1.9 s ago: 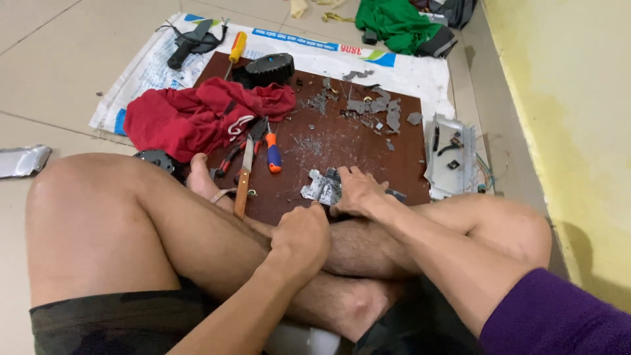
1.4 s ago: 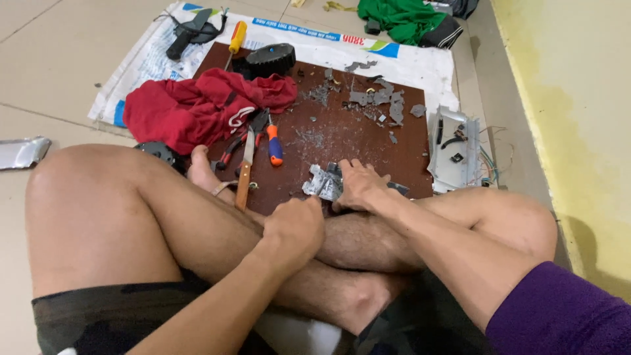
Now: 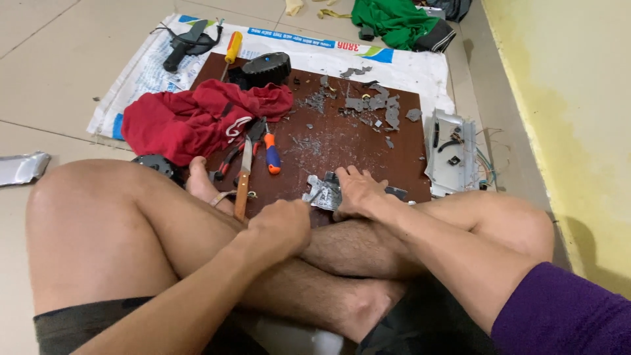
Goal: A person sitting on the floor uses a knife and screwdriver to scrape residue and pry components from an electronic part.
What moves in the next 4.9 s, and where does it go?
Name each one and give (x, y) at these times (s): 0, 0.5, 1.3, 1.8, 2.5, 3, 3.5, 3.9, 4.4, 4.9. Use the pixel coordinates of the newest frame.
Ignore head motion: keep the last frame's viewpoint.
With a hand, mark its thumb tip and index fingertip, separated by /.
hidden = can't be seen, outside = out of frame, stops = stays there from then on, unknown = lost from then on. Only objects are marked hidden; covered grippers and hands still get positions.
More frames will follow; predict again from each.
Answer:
silver metal casing: (336, 195) (336, 193) (335, 194) (336, 193) (347, 190) (374, 151) (369, 140) (359, 156) (345, 169) (341, 175)
long blue-handled screwdriver: (311, 202) (311, 205) (318, 203) (323, 203) (287, 186) (278, 176) (281, 178) (282, 179) (284, 193) (300, 195)
left hand: (293, 222)/(297, 227) (298, 227)/(300, 227) (303, 224)/(305, 219) (314, 234)/(314, 210) (271, 207)/(277, 206) (279, 186)/(280, 173) (278, 185)/(285, 173) (280, 185)/(285, 174) (290, 196)/(292, 181) (292, 208)/(296, 209)
right hand: (338, 216)/(339, 178) (340, 211)/(339, 174) (343, 206)/(339, 175) (338, 206)/(340, 173) (355, 204)/(368, 178) (394, 166)/(401, 146) (400, 147)/(395, 139) (390, 150)/(383, 140) (369, 170)/(369, 165) (367, 171)/(367, 167)

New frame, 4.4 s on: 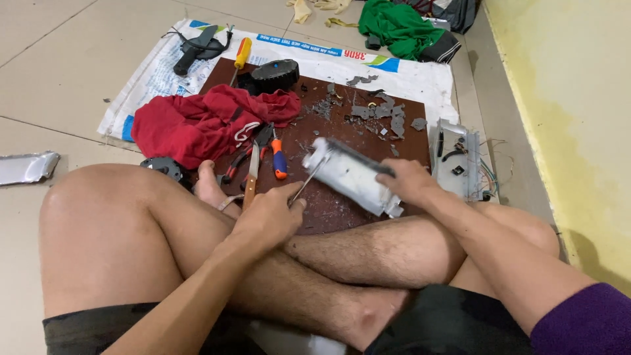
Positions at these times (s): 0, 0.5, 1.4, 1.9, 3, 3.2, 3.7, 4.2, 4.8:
silver metal casing: (353, 177) (349, 183) (349, 193) stops
long blue-handled screwdriver: (293, 200) (307, 202) (316, 201) (322, 200) (323, 199) (324, 199) (325, 193) (322, 195) (319, 198)
left hand: (299, 203)/(301, 188) (300, 215)/(303, 217) (300, 219)/(304, 221) (300, 205)/(310, 219) (319, 220)/(323, 231) (314, 231)/(319, 239) (314, 212)/(317, 218) (330, 222)/(328, 220) (313, 211)/(320, 208)
right hand: (377, 180)/(377, 174) (376, 180)/(375, 176) (349, 213)/(350, 173) (344, 213)/(343, 172) stops

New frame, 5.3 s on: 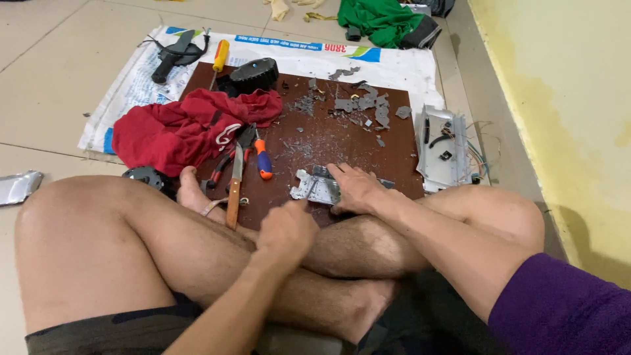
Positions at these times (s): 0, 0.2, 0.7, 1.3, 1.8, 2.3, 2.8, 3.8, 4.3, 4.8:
silver metal casing: (334, 188) (334, 188) (335, 191) (336, 190) (354, 184) (357, 180) (360, 184) (356, 187) stops
long blue-handled screwdriver: (305, 198) (301, 199) (296, 207) (297, 205) (287, 204) (263, 178) (304, 173) stops
wooden-handled knife: (236, 183) (236, 183) (236, 183) (236, 183) (236, 183) (236, 183) (231, 175) (272, 182) stops
left hand: (298, 215)/(308, 209) (292, 212)/(298, 213) (283, 222)/(285, 228) (281, 224)/(284, 228) (276, 216)/(286, 214) (258, 190)/(253, 189) (231, 162)/(228, 161) (312, 198)/(299, 201) (305, 195)/(293, 200) (306, 197)/(295, 200)
right hand: (333, 212)/(330, 167) (333, 213)/(329, 167) (339, 212)/(332, 168) (340, 210)/(331, 167) (365, 200)/(341, 166) (350, 201)/(349, 161) (352, 211)/(349, 165) (361, 206)/(349, 176) stops

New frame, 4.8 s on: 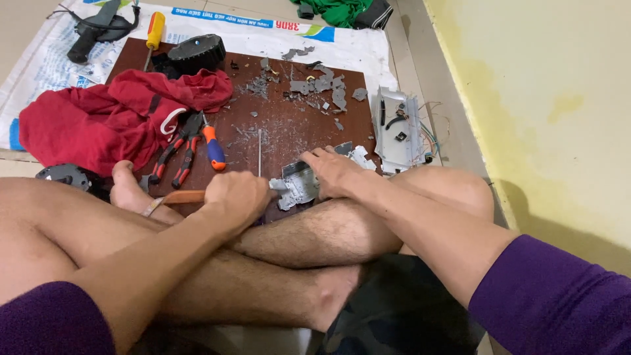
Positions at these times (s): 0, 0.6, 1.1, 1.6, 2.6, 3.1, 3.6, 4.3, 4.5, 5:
wooden-handled knife: (217, 194) (216, 187) (216, 184) (219, 186) (221, 193) (225, 190) (222, 194) (212, 197) (220, 192) (230, 198)
left hand: (263, 193)/(251, 196) (257, 193)/(251, 195) (254, 185)/(248, 188) (263, 194)/(253, 195) (252, 192)/(252, 194) (253, 187)/(253, 190) (249, 192)/(250, 198) (251, 184)/(250, 187) (250, 183)/(253, 189) (250, 191)/(254, 199)
right hand: (321, 202)/(307, 166) (328, 189)/(309, 167) (328, 189)/(306, 166) (328, 185)/(304, 163) (327, 187)/(305, 163) (325, 179)/(306, 164) (325, 179)/(305, 165) (292, 197)/(315, 162) (290, 196)/(314, 162) (284, 196)/(317, 160)

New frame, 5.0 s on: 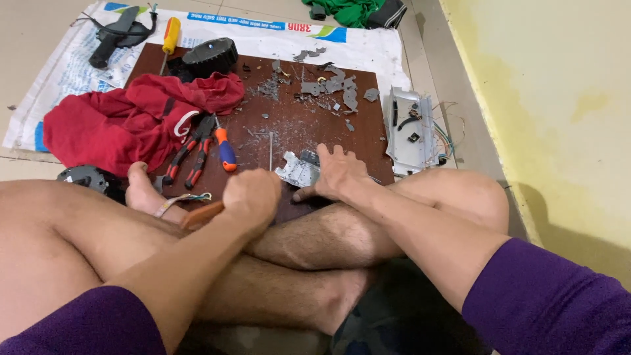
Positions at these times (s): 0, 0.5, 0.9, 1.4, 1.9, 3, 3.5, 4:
wooden-handled knife: (232, 201) (229, 203) (229, 204) (233, 206) (225, 196) (219, 153) (224, 150) (225, 151)
left hand: (258, 193)/(262, 201) (254, 192)/(256, 201) (259, 184)/(255, 196) (263, 187)/(263, 200) (254, 182)/(254, 186) (251, 174)/(252, 175) (260, 170)/(259, 175) (264, 175)/(261, 177)
right hand: (291, 198)/(324, 162) (291, 197)/(322, 162) (291, 197)/(323, 160) (293, 195)/(323, 162) (290, 198)/(323, 162) (309, 205)/(310, 158) (306, 210)/(309, 161) (305, 210)/(307, 160)

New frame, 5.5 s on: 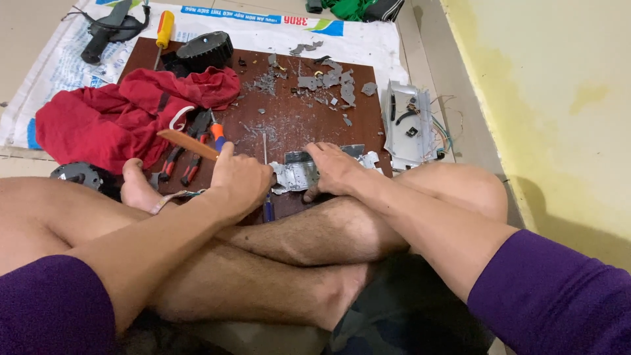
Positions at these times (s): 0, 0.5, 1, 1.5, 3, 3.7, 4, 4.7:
silver metal casing: (317, 172) (317, 172) (315, 172) (316, 172) (322, 168) (327, 149) (321, 152) (298, 159)
long blue-handled screwdriver: (267, 195) (267, 195) (267, 195) (267, 195) (267, 195) (201, 189) (216, 226) (207, 249)
wooden-handled knife: (217, 155) (217, 153) (211, 157) (220, 163) (172, 179) stops
left hand: (259, 178)/(257, 179) (255, 176)/(255, 181) (250, 165)/(253, 175) (255, 168)/(255, 176) (259, 197)/(246, 188) (256, 186)/(249, 183) (273, 222)/(268, 210) (269, 253)/(274, 226)
right hand: (303, 204)/(304, 155) (303, 205)/(305, 155) (301, 204)/(303, 156) (301, 203)/(303, 155) (280, 197)/(304, 202) (339, 154)/(358, 154) (328, 175)/(341, 163) (304, 184)/(320, 146)

